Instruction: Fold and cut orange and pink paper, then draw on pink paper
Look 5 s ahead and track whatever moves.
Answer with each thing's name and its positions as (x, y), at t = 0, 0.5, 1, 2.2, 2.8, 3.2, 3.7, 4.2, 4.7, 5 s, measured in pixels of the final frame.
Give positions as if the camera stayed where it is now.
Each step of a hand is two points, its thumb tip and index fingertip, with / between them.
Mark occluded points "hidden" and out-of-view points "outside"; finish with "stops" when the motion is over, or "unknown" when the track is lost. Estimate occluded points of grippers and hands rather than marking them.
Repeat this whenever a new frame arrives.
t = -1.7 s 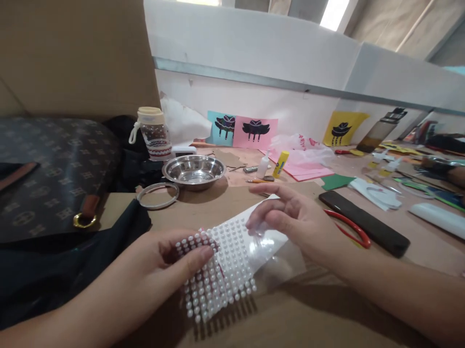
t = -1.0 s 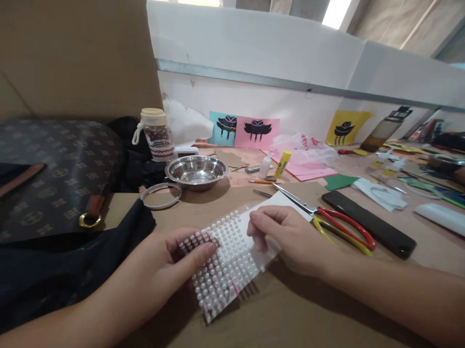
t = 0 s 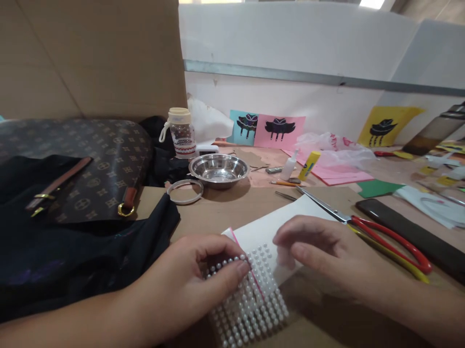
clear sheet of pearl stickers: (254, 290) (257, 298) (255, 318) (250, 307) (243, 307) (236, 288) (235, 279) (238, 289) stops
metal tweezers: (287, 197) (287, 197) (287, 197) (301, 195) (324, 320) (322, 307) (328, 305) (338, 303) (281, 258) (283, 257)
left hand: (248, 266)/(249, 279) (252, 273)/(256, 290) (255, 272)/(254, 298) (250, 260)/(250, 275) (253, 259)/(246, 277) (248, 245)/(245, 258) (247, 241)/(241, 255) (247, 247)/(246, 255) (245, 252)/(247, 255) (243, 252)/(248, 254)
right hand: (282, 248)/(277, 252) (272, 251)/(285, 272) (275, 270)/(264, 264) (293, 187)/(288, 187) outside/(341, 320) (343, 304)/(344, 320) unknown

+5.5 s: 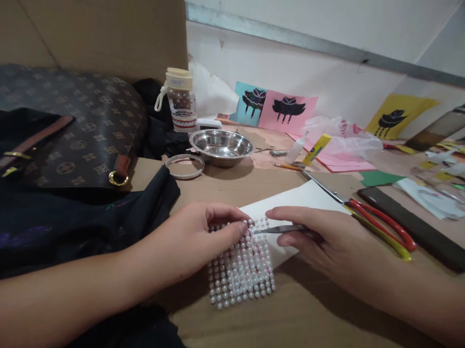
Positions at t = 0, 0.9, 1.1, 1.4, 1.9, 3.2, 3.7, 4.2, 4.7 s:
clear sheet of pearl stickers: (243, 263) (244, 266) (244, 267) (244, 268) (244, 266) (249, 267) (244, 258) (244, 277) (252, 274)
metal tweezers: (285, 229) (274, 229) (274, 229) (274, 229) (289, 233) (296, 229) (287, 235) (291, 235) (290, 242)
left hand: (250, 227)/(258, 231) (251, 229)/(255, 235) (252, 228)/(256, 235) (252, 230)/(257, 232) (252, 229)/(255, 232) (248, 225)/(243, 244) (236, 309)/(237, 219) (237, 252)/(246, 231) (252, 252)/(259, 240)
right hand: (280, 228)/(267, 221) (290, 243)/(271, 227) (288, 244)/(272, 228) (293, 243)/(272, 228) (294, 231)/(282, 233) (298, 227)/(291, 229) (289, 235)/(285, 238) (296, 234)/(281, 232) (296, 240)/(283, 237)

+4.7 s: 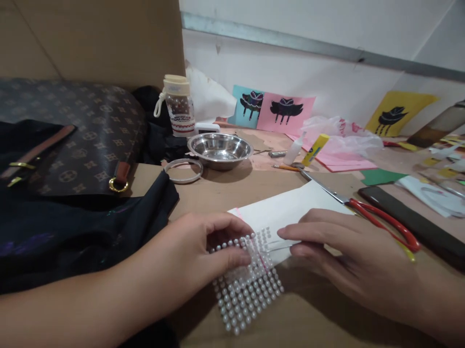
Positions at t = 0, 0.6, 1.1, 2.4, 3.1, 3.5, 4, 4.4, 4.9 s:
clear sheet of pearl stickers: (249, 277) (252, 280) (250, 285) (250, 263) (248, 266) (247, 276) (249, 273) (248, 261) (249, 270)
metal tweezers: (287, 245) (280, 243) (272, 247) (312, 184) (304, 208) (302, 212) (304, 208) (320, 184) (275, 235)
left hand: (250, 255)/(257, 243) (252, 258)/(266, 245) (251, 256)/(267, 242) (248, 236)/(256, 211) (245, 243)/(255, 215) (247, 243)/(249, 243) (246, 219)/(244, 230) (246, 233)/(246, 243) (250, 239)/(259, 243)
right hand: (293, 243)/(280, 240) (288, 245)/(277, 242) (286, 252)/(269, 245) (307, 195)/(301, 201) (283, 223)/(282, 231) (280, 228)/(279, 237) (282, 222)/(282, 234) (317, 188)/(289, 190) (300, 241)/(275, 233)

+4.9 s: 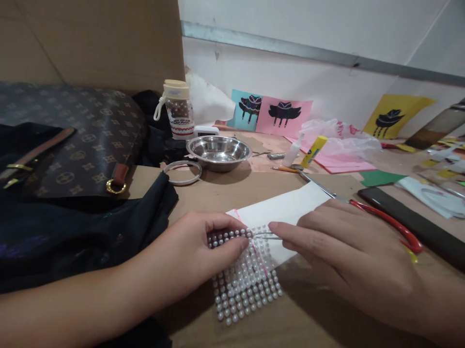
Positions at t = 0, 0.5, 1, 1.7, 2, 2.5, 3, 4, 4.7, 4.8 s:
clear sheet of pearl stickers: (247, 273) (247, 276) (248, 277) (249, 276) (249, 278) (248, 271) (248, 270) (247, 267) (248, 261) (248, 261)
metal tweezers: (273, 236) (267, 234) (269, 239) (271, 249) (271, 253) (289, 233) (287, 232) (286, 228) (286, 232) (281, 226)
left hand: (248, 240)/(257, 244) (248, 244)/(254, 249) (248, 245)/(257, 248) (256, 251)/(259, 262) (252, 248)/(249, 272) (235, 211)/(223, 230) (233, 207)/(240, 208) (241, 291)/(250, 232) (210, 280)/(242, 223) (211, 282)/(238, 227)
right hand: (298, 241)/(274, 234) (292, 241)/(267, 232) (294, 238)/(272, 236) (300, 255)/(272, 247) (298, 260)/(275, 247) (299, 233)/(283, 229) (295, 232)/(281, 228) (292, 227)/(284, 227) (291, 236)/(281, 235) (288, 230)/(279, 230)

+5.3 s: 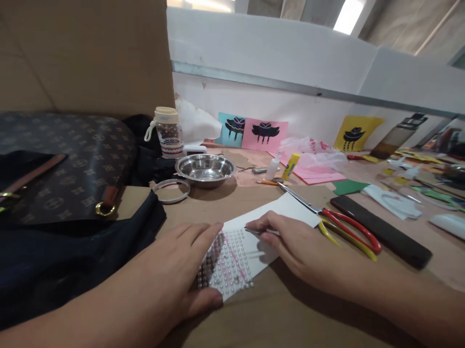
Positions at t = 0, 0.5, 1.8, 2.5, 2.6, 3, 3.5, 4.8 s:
clear sheet of pearl stickers: (231, 263) (227, 265) (256, 222) (246, 223) (245, 223) (247, 225) (251, 225) (245, 230)
white backing card with pink-trimmed flap: (256, 244) (256, 244) (262, 241) (254, 218) (253, 218) (256, 215) (259, 215) (258, 228)
metal tweezers: (259, 231) (271, 205) (296, 185) (288, 194) (289, 194) (290, 193) (298, 191) (292, 203)
left hand: (219, 287)/(229, 237) (212, 265)/(230, 216) (223, 308)/(239, 242) (192, 222)/(207, 231) (193, 221)/(207, 230) (194, 220)/(205, 232) (188, 220)/(197, 236) (184, 222)/(192, 234)
right hand: (262, 233)/(253, 234) (272, 211)/(264, 207) (273, 193)/(273, 200) (267, 207)/(260, 213) (268, 206)/(258, 214) (269, 208)/(258, 215) (274, 206)/(262, 213) (267, 210)/(252, 213)

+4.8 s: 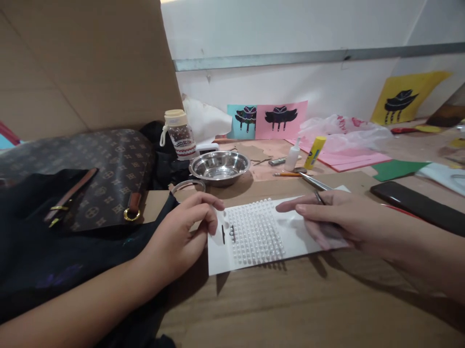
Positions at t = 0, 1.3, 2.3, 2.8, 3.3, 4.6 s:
clear sheet of pearl stickers: (265, 231) (260, 240) (267, 243) (267, 243) (275, 235) (242, 194)
white backing card with pink-trimmed flap: (280, 230) (281, 242) (293, 240) (296, 242) (305, 234) (285, 180)
metal tweezers: (320, 200) (309, 207) (303, 198) (301, 194) (301, 194) hidden
left hand: (201, 225)/(208, 238) (217, 232)/(233, 218) (237, 280)/(241, 236) (241, 294)/(244, 234) (243, 288)/(250, 234) (221, 195)/(222, 210)
right hand: (289, 209)/(273, 211) (284, 216)/(269, 219) (299, 199)/(280, 191) (370, 272)/(342, 244) unknown

